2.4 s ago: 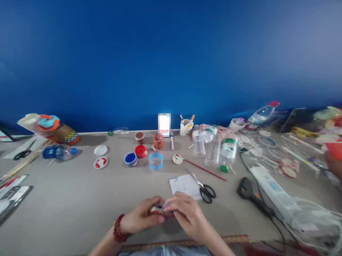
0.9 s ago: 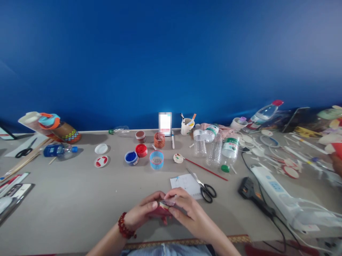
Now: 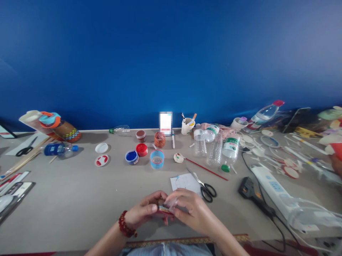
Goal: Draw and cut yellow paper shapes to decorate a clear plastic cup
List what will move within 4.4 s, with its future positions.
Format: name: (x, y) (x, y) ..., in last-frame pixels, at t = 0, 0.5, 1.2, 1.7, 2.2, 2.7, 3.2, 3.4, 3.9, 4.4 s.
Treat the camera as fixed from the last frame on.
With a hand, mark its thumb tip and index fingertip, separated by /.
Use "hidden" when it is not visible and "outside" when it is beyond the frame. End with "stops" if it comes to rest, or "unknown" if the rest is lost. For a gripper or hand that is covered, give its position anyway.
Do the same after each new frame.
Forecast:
left hand: (158, 208)/(168, 204) (158, 209)/(169, 204) (158, 210)/(170, 204) (159, 211)/(173, 202) (159, 211)/(173, 199) (160, 214)/(174, 204) (159, 222)/(169, 199) (158, 224)/(169, 199) (160, 220)/(170, 203) (160, 221)/(172, 203)
right hand: (171, 207)/(167, 212) (172, 209)/(168, 215) (174, 209)/(169, 211) (179, 208)/(174, 214) (178, 211)/(172, 219) (176, 210)/(172, 216) (176, 215)/(172, 221) (177, 217)/(173, 224) (175, 214)/(174, 222) (175, 213)/(173, 221)

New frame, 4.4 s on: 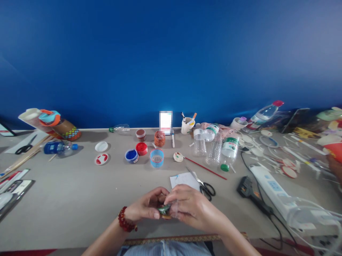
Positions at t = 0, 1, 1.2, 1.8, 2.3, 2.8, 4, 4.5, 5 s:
red packet of colored paper squares: (165, 211) (165, 200) (160, 193) (162, 194) (164, 193) (182, 163) hidden (179, 144) (179, 144)
yellow paper square: hidden (166, 200) (167, 185) (170, 176) (175, 182) (186, 154) (183, 143) (174, 182) (170, 181)
left hand: (160, 219)/(171, 201) (161, 200)/(169, 192) (159, 185)/(168, 180) (161, 184)/(171, 184) (165, 179)/(168, 179) (167, 175)/(174, 179) (169, 184)/(171, 189) (171, 183)/(167, 187) (165, 177)/(163, 188)
right hand: (174, 211)/(172, 219) (172, 198)/(171, 203) (177, 182)/(175, 184) (176, 174)/(181, 179) (185, 179)/(189, 182) (193, 151)/(194, 154) (191, 141)/(192, 147) (177, 179)/(179, 181) (181, 173)/(183, 181)

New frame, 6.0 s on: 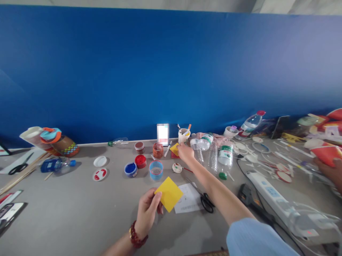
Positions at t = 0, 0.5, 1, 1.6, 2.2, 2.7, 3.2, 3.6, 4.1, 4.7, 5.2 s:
yellow paper square: (169, 194) (167, 191) (170, 195) (169, 204) (164, 203) stops
black and white pen: (180, 129) (180, 129) (180, 129) (180, 129) (180, 129) (184, 125) (187, 121) (207, 161) (198, 181) (176, 190) (180, 214)
black pen cap: (178, 126) (178, 126) (178, 126) (178, 126) (178, 126) (184, 120) (189, 115) (213, 151) (205, 185) (174, 206) (170, 217)
left hand: (161, 192)/(163, 201) (158, 190)/(160, 199) (165, 196)/(165, 202) (162, 197)/(162, 193) (163, 194)/(160, 198) (162, 193)/(159, 197) (160, 193)/(159, 197) (159, 195)/(158, 201) (155, 199)/(156, 203) (168, 206)/(167, 202) (168, 219)/(172, 218)
right hand: (177, 152)/(178, 148) (180, 163)/(178, 167) (176, 189)/(178, 197) (173, 195)/(177, 202) (187, 154)/(186, 158) (177, 125)/(180, 125) (188, 114)/(190, 116) (216, 141)/(216, 145) (208, 187)/(207, 183) (176, 206)/(177, 199) (177, 215)/(176, 216)

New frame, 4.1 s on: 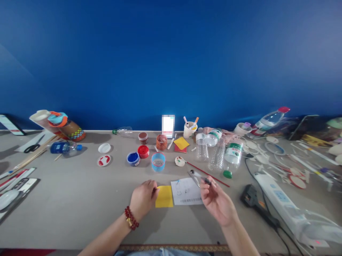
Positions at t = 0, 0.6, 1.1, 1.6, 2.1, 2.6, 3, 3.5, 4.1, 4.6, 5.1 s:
black and white pen: (201, 177) (177, 183) (179, 207) (216, 200) (176, 215) (174, 217) (183, 205) (173, 200) (168, 197) stops
black pen cap: (208, 182) (174, 199) (169, 208) (156, 206) (150, 178) (145, 178) stops
left hand: (155, 189)/(155, 192) (167, 198)/(167, 194) (166, 210)/(171, 210) (156, 204)/(155, 225) (149, 179)/(152, 175) (149, 207)/(157, 201) (148, 206)/(156, 202) (147, 206)/(155, 202) (144, 204)/(152, 202) stops
right hand: (211, 184)/(210, 180) (176, 199)/(177, 193) (176, 208)/(175, 208) (206, 198)/(208, 205) (169, 205)/(161, 202) (167, 205)/(160, 205) (173, 200)/(169, 197) (166, 198)/(164, 197) (160, 195)/(159, 196) (159, 195)/(157, 200) (159, 194)/(157, 199)

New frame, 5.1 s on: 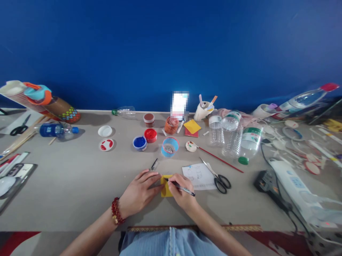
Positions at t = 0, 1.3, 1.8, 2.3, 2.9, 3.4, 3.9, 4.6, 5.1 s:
right hand: (172, 182)/(170, 186) (172, 181)/(169, 179) (171, 182)/(169, 184) stops

